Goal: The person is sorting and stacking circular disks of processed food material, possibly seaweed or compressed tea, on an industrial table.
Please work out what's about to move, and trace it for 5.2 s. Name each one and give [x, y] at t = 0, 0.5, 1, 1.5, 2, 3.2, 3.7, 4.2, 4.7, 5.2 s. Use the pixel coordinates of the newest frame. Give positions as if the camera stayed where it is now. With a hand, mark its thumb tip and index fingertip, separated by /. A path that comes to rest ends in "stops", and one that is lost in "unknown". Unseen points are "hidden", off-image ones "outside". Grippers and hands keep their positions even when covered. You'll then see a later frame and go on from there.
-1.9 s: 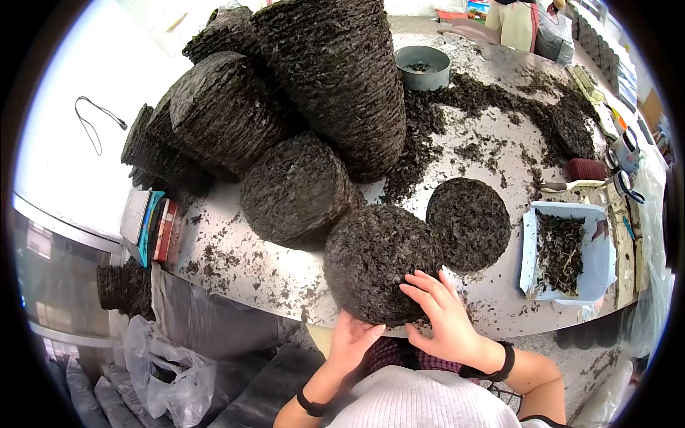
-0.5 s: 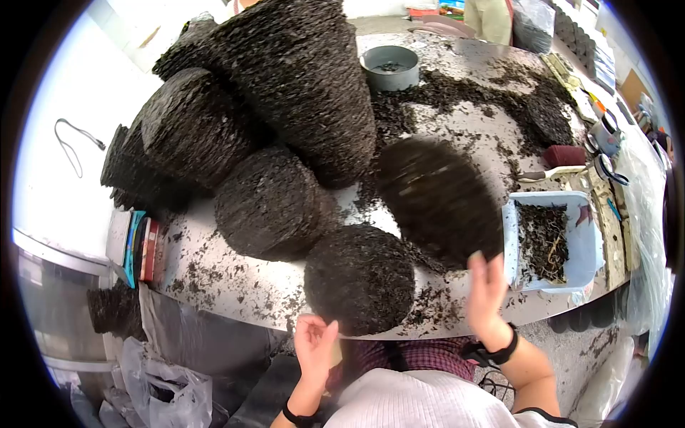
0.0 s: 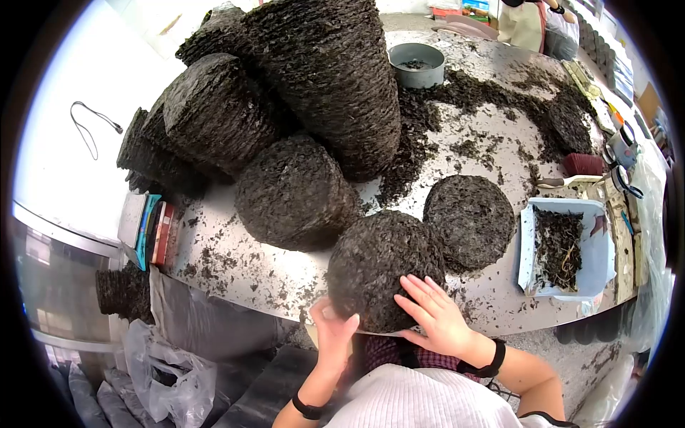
small stack of dark seaweed disks: [385, 271] [391, 267] [377, 277] [373, 279] [373, 280] [386, 285] [370, 282] [368, 290] [367, 290] [362, 290]
dark round seaweed disk: [386, 270] [485, 217] [479, 222] hidden hidden hidden hidden hidden hidden hidden
dark round seaweed disk: hidden hidden [384, 276] [469, 221] [487, 222] [487, 222] hidden hidden hidden hidden
dark round seaweed disk: hidden hidden hidden hidden hidden hidden hidden [378, 291] [477, 230] [482, 222]
left hand: [360, 317]/[327, 294] [390, 335]/[383, 304] [391, 342]/[379, 310] [393, 341]/[383, 315] [396, 343]/[386, 313] [417, 356]/[406, 311] [399, 346]/[387, 312] [394, 368]/[390, 325] [383, 355]/[368, 315] [378, 353]/[359, 311]
right hand: [403, 335]/[398, 297] [510, 266]/[513, 245] [404, 343]/[403, 298] [498, 273]/[505, 250] [417, 337]/[416, 322] [402, 357]/[407, 297] [479, 287]/[492, 255] [412, 344]/[400, 318] [516, 255]/[526, 236] [483, 279]/[479, 252]

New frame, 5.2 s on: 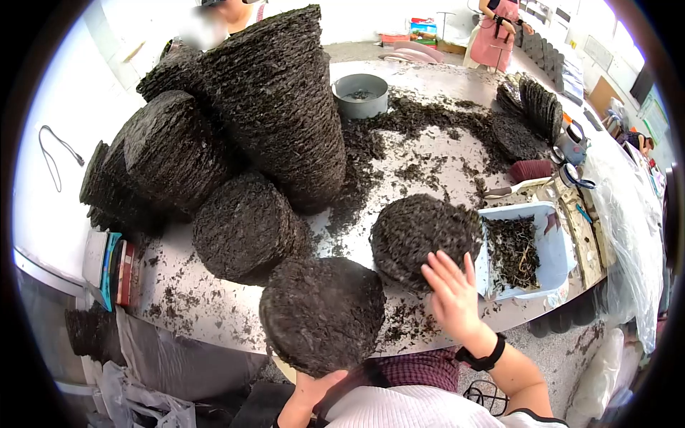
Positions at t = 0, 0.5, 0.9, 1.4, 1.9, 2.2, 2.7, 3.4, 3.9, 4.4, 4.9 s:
small stack of dark seaweed disks: [321, 316] [325, 314] [323, 306] [318, 312] [336, 309] [333, 298] [418, 239] hidden hidden hidden hidden
small stack of dark seaweed disks: hidden hidden hidden hidden hidden hidden [333, 305] [333, 305] [335, 304] [345, 311] [352, 324]
left hand: [345, 373]/[321, 336] [352, 369]/[340, 335] [337, 356]/[325, 329] [351, 370]/[337, 334] [364, 374]/[354, 342] [335, 346]/[324, 323] [382, 272]/[343, 244] [358, 300]/[338, 273] [315, 327]/[287, 320] [325, 334]/[304, 318] [326, 351]/[307, 326]
right hand: [437, 291]/[428, 267] [378, 345]/[358, 317] [427, 291]/[439, 255] [359, 366]/[342, 333] [386, 345]/[368, 310] [394, 322]/[388, 292] [491, 239]/[501, 217] [588, 240]/[535, 222] [590, 391]/[562, 409] [363, 319]/[362, 304] [398, 304]/[400, 301]

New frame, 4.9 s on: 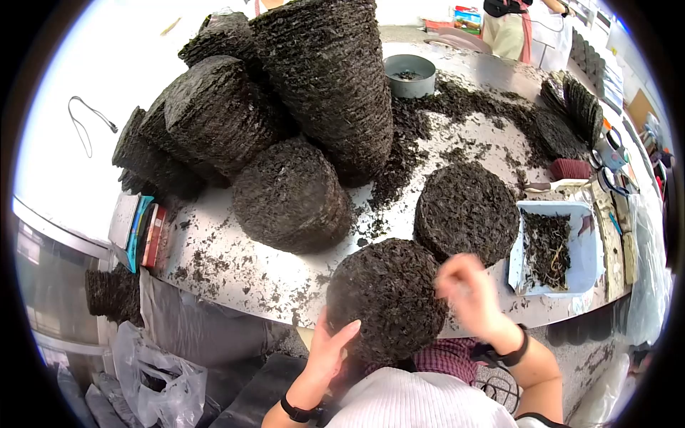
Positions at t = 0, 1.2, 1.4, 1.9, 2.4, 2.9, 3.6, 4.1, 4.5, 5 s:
small stack of dark seaweed disks: [386, 300] [377, 293] [365, 287] [372, 289] [381, 290] [386, 280] [372, 280] [371, 267] [368, 269] [359, 273]
dark round seaweed disk: hidden hidden hidden hidden hidden [390, 277] [473, 175] [474, 170] hidden hidden
dark round seaweed disk: hidden hidden hidden hidden hidden hidden hidden [380, 264] [475, 164] [473, 168]
left hand: [358, 324]/[340, 297] [350, 321]/[330, 293] [341, 316]/[320, 291] [349, 316]/[331, 292] [357, 313]/[340, 293] [377, 328]/[363, 295] [374, 342]/[364, 303] [382, 330]/[369, 294] [370, 334]/[355, 293] [374, 339]/[355, 298]
right hand: [440, 281]/[442, 278] [543, 252]/[548, 243] [527, 272]/[525, 272] [446, 277]/[449, 272] [499, 265]/[504, 257] [399, 335]/[401, 287] [518, 195]/[519, 180] [404, 330]/[404, 299] [511, 197]/[515, 177] [402, 333]/[393, 283]

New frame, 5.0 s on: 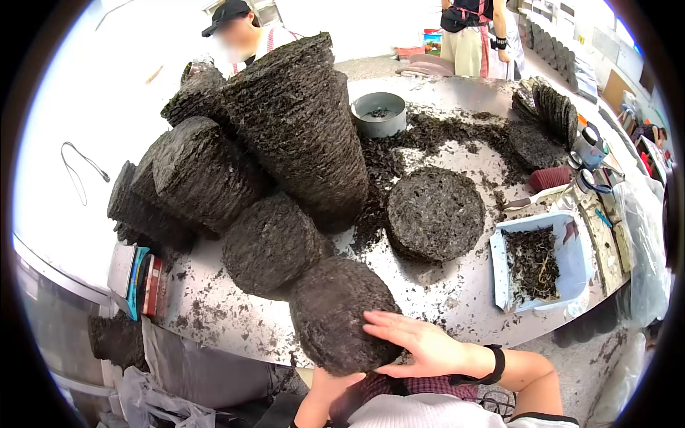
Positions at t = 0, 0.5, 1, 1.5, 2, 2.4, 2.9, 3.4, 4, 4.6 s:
small stack of dark seaweed disks: [345, 316] [342, 316] [333, 307] [338, 311] [345, 318] [336, 319] [344, 324] [342, 316] [349, 314] [341, 300]
dark round seaweed disk: [347, 315] [429, 216] hidden hidden hidden hidden hidden hidden hidden hidden
dark round seaweed disk: hidden hidden [422, 211] [444, 210] hidden hidden hidden hidden hidden hidden
dark round seaweed disk: hidden hidden hidden hidden hidden hidden hidden hidden [349, 313] [429, 209]
left hand: [363, 374]/[343, 338] [360, 369]/[344, 342] [343, 361]/[326, 331] [332, 362]/[335, 333] [336, 364]/[333, 336] [339, 360]/[327, 335] [356, 381]/[347, 340] [351, 365]/[342, 338] [342, 366]/[335, 344] [337, 345]/[325, 330]
right hand: [383, 368]/[369, 325] [474, 257]/[470, 235] [468, 257]/[470, 234] [399, 354]/[385, 324] [493, 224]/[498, 212] [358, 312]/[351, 280] [357, 389]/[344, 343] [372, 366]/[350, 342] [490, 223]/[501, 200] [479, 239]/[480, 220]

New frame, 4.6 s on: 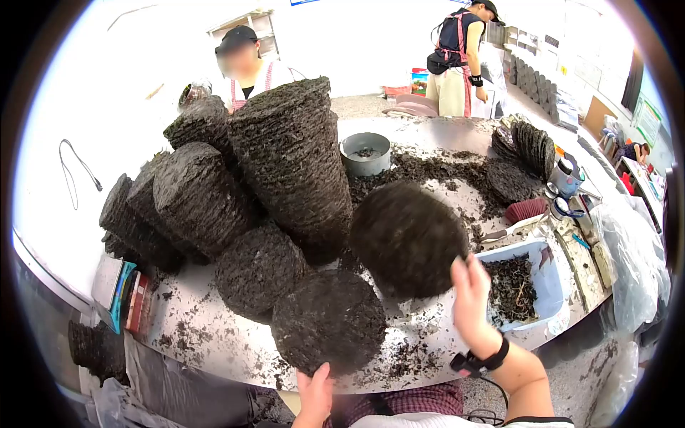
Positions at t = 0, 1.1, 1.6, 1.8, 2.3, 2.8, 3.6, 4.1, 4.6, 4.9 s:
thick stack of dark seaweed disks: hidden [419, 242] [428, 179] stops
small stack of dark seaweed disks: [261, 272] [261, 272] [261, 276] [264, 273] [367, 321] [355, 323] [337, 341] [340, 337] [353, 334] [340, 336]
dark round seaweed disk: hidden hidden hidden hidden hidden [358, 321] [422, 299] [422, 299] hidden hidden
left hand: [325, 364]/[313, 351] [349, 364]/[346, 347] [234, 295]/[233, 299] [243, 299]/[233, 298] [346, 349]/[314, 330] [358, 363]/[328, 339] [348, 387]/[303, 362] [356, 383]/[304, 358] [378, 382]/[325, 353] [363, 381]/[313, 355]
right hand: [454, 264]/[455, 249] [413, 305]/[410, 275] [425, 224]/[422, 193] [397, 282]/[389, 259] [378, 372]/[378, 332] [382, 363]/[377, 331] [433, 326]/[448, 304] [398, 347]/[391, 326] [383, 375]/[392, 335] [384, 362]/[380, 338]

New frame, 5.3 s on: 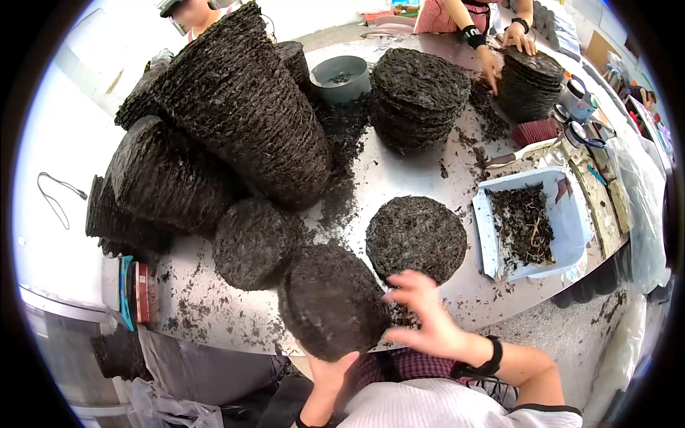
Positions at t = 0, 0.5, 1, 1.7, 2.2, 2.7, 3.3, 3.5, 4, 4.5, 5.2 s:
small stack of dark seaweed disks: [333, 302] [324, 304] [324, 303] [318, 302] [321, 307] [329, 302] [342, 308] [355, 305] [326, 301] [322, 306] [320, 303]
dark round seaweed disk: [336, 300] [351, 271] [410, 243] hidden hidden hidden hidden hidden hidden hidden hidden
dark round seaweed disk: hidden hidden [325, 302] [402, 235] [410, 236] hidden hidden hidden hidden hidden hidden
dark round seaweed disk: hidden hidden hidden [320, 299] [359, 265] [416, 236] [416, 236] [416, 236] hidden hidden hidden
left hand: [357, 352]/[312, 322] [341, 349]/[305, 323] [344, 347]/[305, 322] [325, 352]/[295, 326] [317, 355]/[302, 324] [334, 360]/[314, 323] [347, 371]/[320, 331] [335, 371]/[327, 328] [348, 359]/[320, 321] [332, 361]/[308, 328] [340, 356]/[309, 324]
right hand: [389, 333]/[389, 301] [392, 310]/[391, 286] [371, 345]/[359, 320] [443, 260]/[444, 238] [408, 306]/[398, 286] [367, 343]/[362, 327] [387, 309]/[387, 306] [503, 231]/[506, 222] [368, 357]/[356, 329] [399, 327]/[401, 293] [363, 348]/[346, 322]

